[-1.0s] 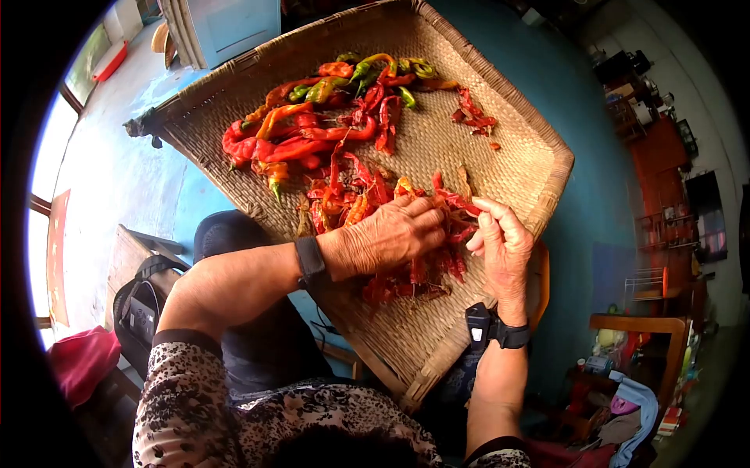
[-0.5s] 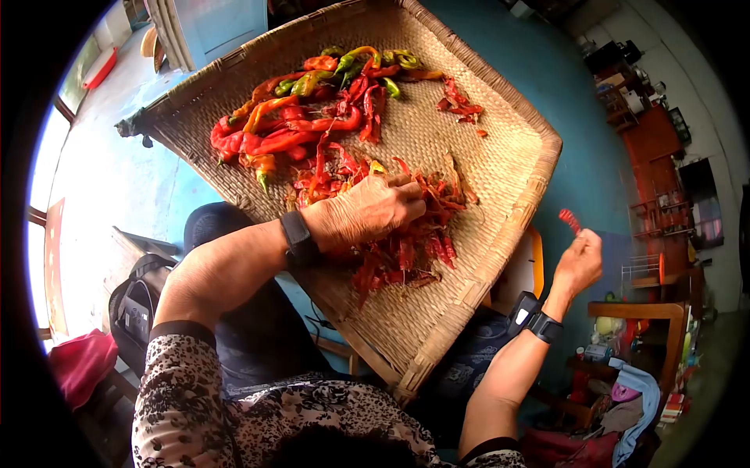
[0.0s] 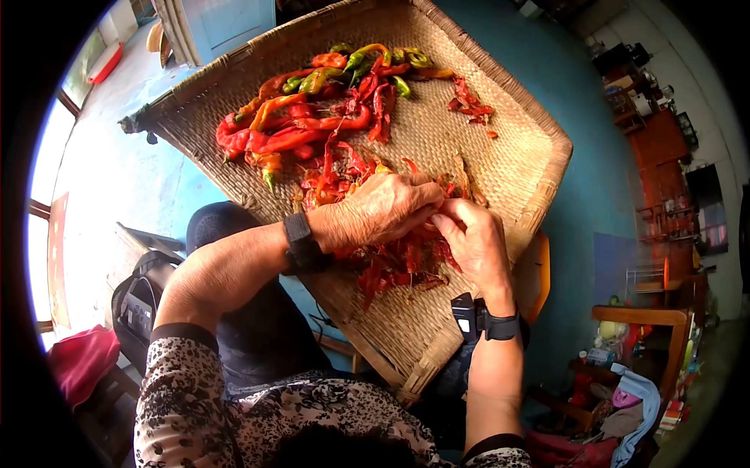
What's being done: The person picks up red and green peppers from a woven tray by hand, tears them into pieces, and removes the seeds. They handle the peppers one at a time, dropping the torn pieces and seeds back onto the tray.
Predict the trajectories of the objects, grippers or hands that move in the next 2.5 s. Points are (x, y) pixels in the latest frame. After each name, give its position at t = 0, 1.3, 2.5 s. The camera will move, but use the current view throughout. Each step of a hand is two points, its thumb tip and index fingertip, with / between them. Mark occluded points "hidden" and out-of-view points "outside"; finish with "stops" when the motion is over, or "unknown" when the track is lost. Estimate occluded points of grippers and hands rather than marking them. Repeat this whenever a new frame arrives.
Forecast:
left hand: (430, 209)/(431, 201) (407, 205)/(411, 195) (448, 130)/(443, 142)
right hand: (438, 215)/(441, 203) (451, 187)/(455, 178) (512, 204)/(520, 183)

